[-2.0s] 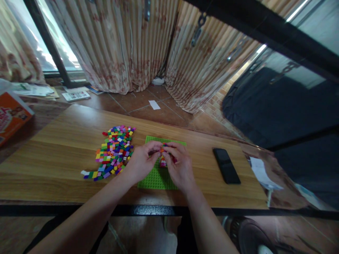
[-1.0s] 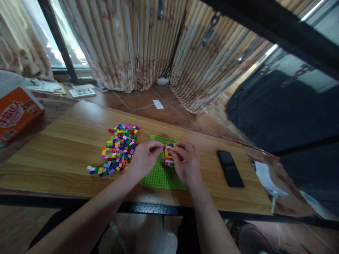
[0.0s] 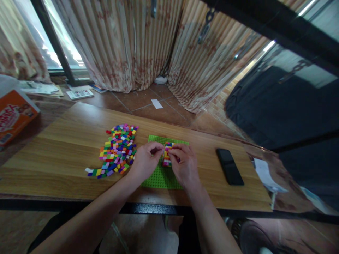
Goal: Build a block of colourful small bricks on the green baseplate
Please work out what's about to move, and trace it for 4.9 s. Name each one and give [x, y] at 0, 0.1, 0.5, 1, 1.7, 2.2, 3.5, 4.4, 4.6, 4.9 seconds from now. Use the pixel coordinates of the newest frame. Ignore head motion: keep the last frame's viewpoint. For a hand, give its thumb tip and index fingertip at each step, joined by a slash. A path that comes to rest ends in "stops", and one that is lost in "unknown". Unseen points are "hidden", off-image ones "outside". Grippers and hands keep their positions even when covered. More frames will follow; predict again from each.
small pink brick: [164, 150] [166, 149] [167, 150] [171, 148] hidden hidden hidden hidden hidden hidden
left hand: [162, 151]/[165, 152] [163, 151]/[166, 152] [166, 151]/[168, 153] [170, 151]/[167, 150] [169, 152]/[168, 151] [169, 150]/[168, 151] [167, 151]/[170, 152] [135, 124]/[135, 122] [136, 126]/[136, 124] [140, 130]/[141, 130]
right hand: [170, 153]/[166, 154] [170, 153]/[165, 154] [170, 154]/[165, 153] [175, 149]/[171, 146] [172, 150]/[169, 151] [173, 149]/[170, 150] [173, 151]/[165, 149] [138, 164]/[135, 159] [137, 162]/[133, 156] [140, 159]/[134, 152]

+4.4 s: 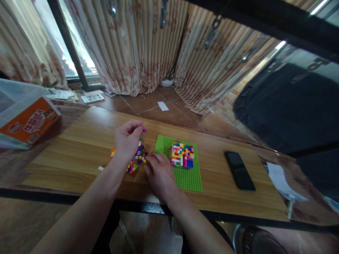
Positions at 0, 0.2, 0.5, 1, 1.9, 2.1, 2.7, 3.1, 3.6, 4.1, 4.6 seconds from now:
small green brick: hidden hidden hidden [168, 154] hidden hidden [172, 153] [197, 155] [192, 157] stops
left hand: [143, 126]/[144, 124] [145, 127]/[145, 125] [149, 131]/[149, 131] [167, 154]/[168, 151] [171, 157]/[171, 155] [173, 156]/[172, 154] [176, 158]/[175, 157] [173, 154]/[170, 152] stops
right hand: [147, 164]/[143, 159] [145, 162]/[142, 156] [148, 159]/[143, 152] [165, 155]/[163, 149] [171, 152]/[166, 151] [171, 153]/[166, 151] [173, 155]/[169, 153] [197, 156]/[195, 154] [192, 159]/[191, 157] stops

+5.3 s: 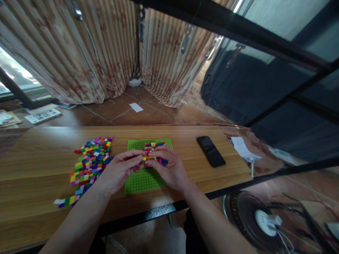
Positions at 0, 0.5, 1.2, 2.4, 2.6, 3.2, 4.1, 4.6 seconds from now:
small yellow brick: [145, 159] [166, 147] [164, 154] hidden hidden hidden hidden hidden
left hand: [146, 159]/[146, 154] [145, 157]/[146, 155] [143, 157]/[144, 156] [109, 156]/[110, 154] [108, 160]/[110, 157] [118, 154]/[121, 156] [162, 156]/[164, 157] [161, 155]/[160, 158]
right hand: [149, 161]/[147, 158] [166, 149]/[163, 149] [165, 155]/[165, 155] [166, 149]/[167, 150] [165, 149]/[166, 150] [165, 148]/[166, 149] [164, 148]/[163, 149] [162, 153]/[163, 149]

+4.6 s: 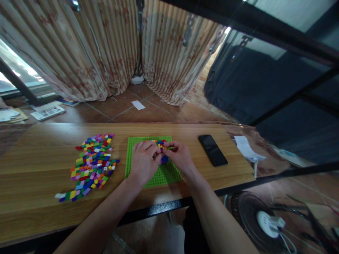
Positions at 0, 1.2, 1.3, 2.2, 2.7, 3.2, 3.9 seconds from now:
left hand: [161, 153]/[160, 156] [102, 160]/[113, 158] [102, 161]/[116, 159] [125, 151]/[127, 150] [140, 157]/[145, 145] [143, 161]/[147, 144] [142, 157]/[144, 145]
right hand: [162, 151]/[163, 147] [162, 149]/[162, 148] [163, 150]/[162, 148] [163, 149]/[162, 148] [144, 156]/[138, 150] [143, 158]/[135, 155] [144, 154]/[139, 154]

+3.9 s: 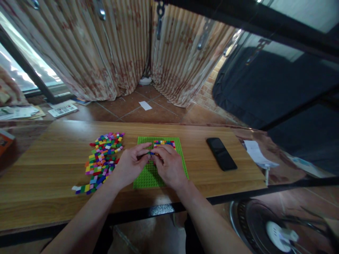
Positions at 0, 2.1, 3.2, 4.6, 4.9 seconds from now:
small teal brick: hidden [144, 151] [152, 154] [163, 150] [163, 151]
left hand: [152, 156]/[153, 145] [147, 151]/[149, 145] [151, 155]/[154, 148] [142, 149]/[143, 145] [145, 153]/[147, 144]

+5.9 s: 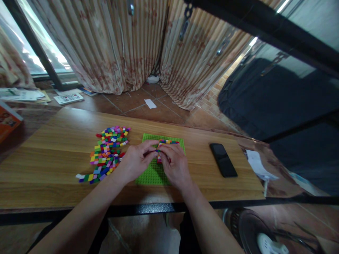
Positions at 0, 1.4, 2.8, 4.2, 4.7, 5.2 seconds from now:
left hand: [159, 153]/[162, 144] [155, 150]/[157, 149] [157, 152]/[161, 152] [163, 150]/[165, 149] stops
right hand: [160, 153]/[154, 150] [165, 151]/[161, 149] [169, 148]/[167, 148] [169, 147]/[166, 147] [165, 148]/[166, 146] [166, 148]/[166, 147]

